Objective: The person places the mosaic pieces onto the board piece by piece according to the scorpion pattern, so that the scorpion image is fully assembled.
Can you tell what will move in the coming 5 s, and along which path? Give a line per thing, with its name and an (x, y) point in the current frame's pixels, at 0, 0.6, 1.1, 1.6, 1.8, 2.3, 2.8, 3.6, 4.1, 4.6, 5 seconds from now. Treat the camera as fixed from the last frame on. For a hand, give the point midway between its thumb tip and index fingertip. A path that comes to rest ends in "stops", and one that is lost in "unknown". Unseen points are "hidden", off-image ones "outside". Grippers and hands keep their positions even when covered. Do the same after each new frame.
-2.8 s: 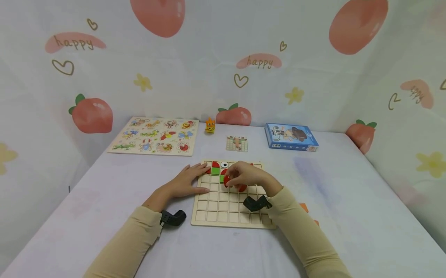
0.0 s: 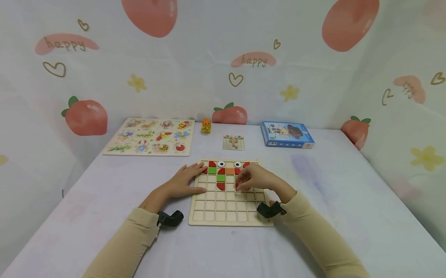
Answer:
orange square tile: hidden (275, 206) (275, 205) (275, 205) (274, 205) (268, 195) (255, 185) (231, 174) (230, 177) stops
right hand: (234, 188) (260, 195) (273, 204) (273, 208) (273, 205) (266, 193) (252, 183) (229, 172) stops

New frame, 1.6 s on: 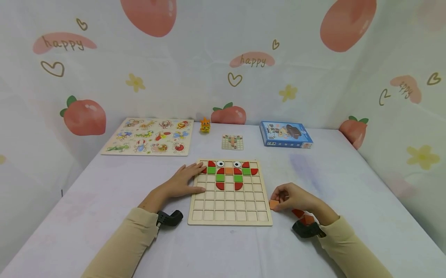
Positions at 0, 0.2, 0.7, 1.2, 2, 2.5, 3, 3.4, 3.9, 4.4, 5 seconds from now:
orange square tile: (274, 204) (273, 205) (267, 195) (254, 184) (230, 174) (229, 176) stops
right hand: (272, 207) (272, 204) (265, 193) (251, 182) (228, 172) (228, 174) (228, 176) (227, 175) (235, 170) (255, 178) (281, 188)

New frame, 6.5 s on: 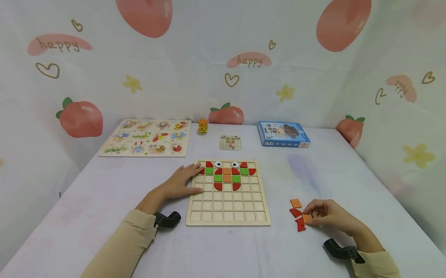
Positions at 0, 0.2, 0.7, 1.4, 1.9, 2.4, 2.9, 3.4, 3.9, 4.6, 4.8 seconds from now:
orange square tile: (307, 219) (307, 218) (308, 218) (307, 216) (284, 201) (259, 190) (239, 181) (229, 183) stops
right hand: (305, 220) (306, 220) (306, 220) (306, 216) (281, 201) (255, 188) (236, 181) (226, 182) stops

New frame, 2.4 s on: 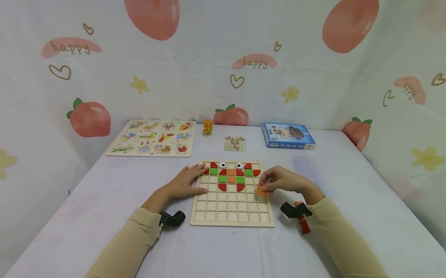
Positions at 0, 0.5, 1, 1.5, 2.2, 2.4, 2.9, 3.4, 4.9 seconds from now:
orange square tile: (263, 191) (243, 182) (233, 184) stops
right hand: (259, 190) (241, 181) (230, 183) (230, 185) (230, 185) (231, 182) (245, 179) (271, 186) (300, 208)

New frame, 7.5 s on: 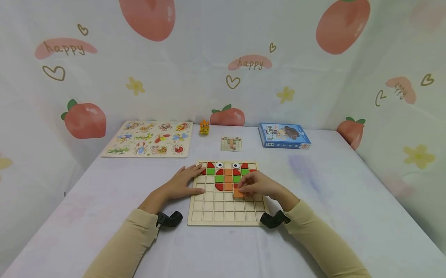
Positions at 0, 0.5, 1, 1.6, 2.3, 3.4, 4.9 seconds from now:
orange square tile: (238, 193) (231, 195) stops
red quarter-circle tile: (296, 212) (296, 212) (296, 212) (296, 212) (296, 212) (296, 212) (289, 206)
right hand: (236, 191) (229, 193) (229, 193) (230, 193) (258, 198) (293, 213) (288, 210)

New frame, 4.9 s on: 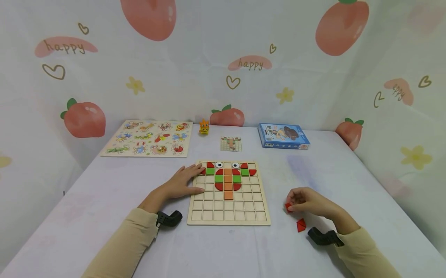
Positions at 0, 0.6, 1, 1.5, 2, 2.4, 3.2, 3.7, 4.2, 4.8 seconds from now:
red quarter-circle tile: (289, 206) (273, 201) (258, 203) (250, 200) (242, 197) (236, 198) (229, 201) (229, 203) stops
right hand: (287, 209) (270, 203) (254, 204) (246, 203) (238, 199) (231, 200) (226, 203) (226, 204) (227, 204) (239, 199)

